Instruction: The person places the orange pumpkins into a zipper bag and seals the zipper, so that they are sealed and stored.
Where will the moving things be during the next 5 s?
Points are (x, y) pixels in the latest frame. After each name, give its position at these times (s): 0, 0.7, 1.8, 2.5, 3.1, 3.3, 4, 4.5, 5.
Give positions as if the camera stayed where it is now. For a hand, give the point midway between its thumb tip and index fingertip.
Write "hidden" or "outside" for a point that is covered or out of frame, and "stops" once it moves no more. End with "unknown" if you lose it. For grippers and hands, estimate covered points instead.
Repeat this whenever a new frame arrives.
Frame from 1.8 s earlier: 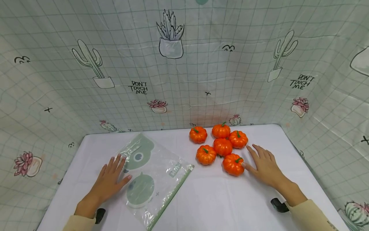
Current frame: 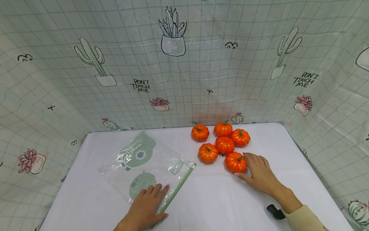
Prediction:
small orange pumpkin: (236, 163) (236, 163) (236, 163) (236, 163) (235, 166) (233, 168) (215, 177) (201, 181) (190, 182)
left hand: (170, 198) (167, 198) (168, 192) (168, 187) (167, 184) (167, 184) (168, 184) stops
right hand: (240, 163) (241, 164) (241, 164) (241, 164) (240, 167) (237, 170) (219, 178) (206, 182) (195, 182)

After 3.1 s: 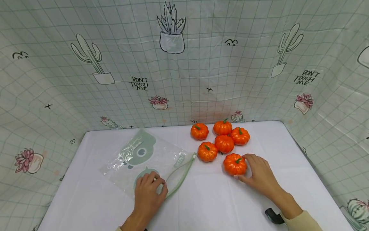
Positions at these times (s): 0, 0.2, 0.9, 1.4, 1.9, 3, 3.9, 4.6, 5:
small orange pumpkin: (235, 165) (232, 167) (214, 176) (201, 180) (189, 181) (176, 179) (167, 167) stops
left hand: (166, 183) (166, 183) (167, 183) (168, 183) (169, 183) (172, 183) (170, 170) (172, 172) (172, 173)
right hand: (240, 166) (237, 169) (219, 177) (206, 180) (194, 181) (181, 180) (175, 170) (205, 155) (210, 153)

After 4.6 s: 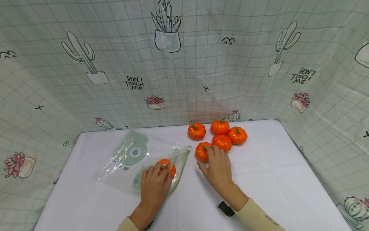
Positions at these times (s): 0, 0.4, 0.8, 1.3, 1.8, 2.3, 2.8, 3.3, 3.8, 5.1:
small orange pumpkin: (204, 152) (204, 152) (202, 152) (202, 155) (202, 159) (194, 169) (186, 174) (181, 175) (178, 176) (172, 175)
right hand: (202, 155) (207, 153) (206, 153) (205, 156) (205, 160) (196, 170) (188, 175) (183, 175) (178, 175) (178, 176)

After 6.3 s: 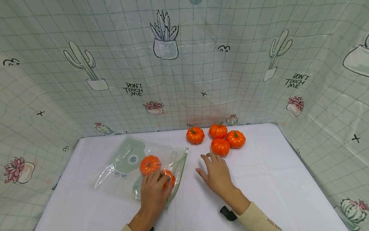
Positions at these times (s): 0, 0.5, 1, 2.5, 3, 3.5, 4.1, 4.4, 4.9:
small orange pumpkin: (220, 147) (220, 147) (219, 147) (212, 154) (197, 166) (188, 175) (182, 179) (180, 181) (181, 183)
right hand: (200, 162) (215, 154) (220, 148) (210, 155) (196, 168) (188, 177) (181, 181) (178, 183) (181, 184)

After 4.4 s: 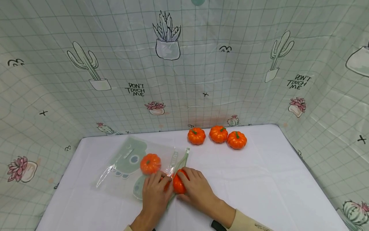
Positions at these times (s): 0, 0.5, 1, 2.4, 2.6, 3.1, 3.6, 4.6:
small orange pumpkin: (181, 182) (182, 183) (177, 183) (172, 179) (171, 179) (168, 179) stops
right hand: (179, 183) (182, 184) (177, 183) (178, 181) (178, 181) (187, 174) (213, 157) (237, 141)

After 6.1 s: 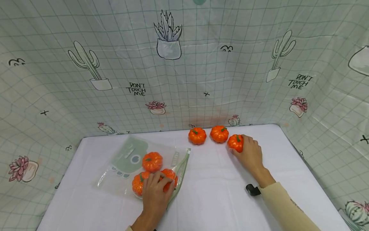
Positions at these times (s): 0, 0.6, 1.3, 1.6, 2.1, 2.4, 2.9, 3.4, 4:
small orange pumpkin: (236, 143) (217, 158) (192, 177) (185, 181) (179, 184) (178, 185) (178, 184) (175, 184) (169, 182)
right hand: (237, 143) (218, 158) (193, 177) (186, 180) (179, 182) (179, 183) (180, 183) (179, 182) (176, 185)

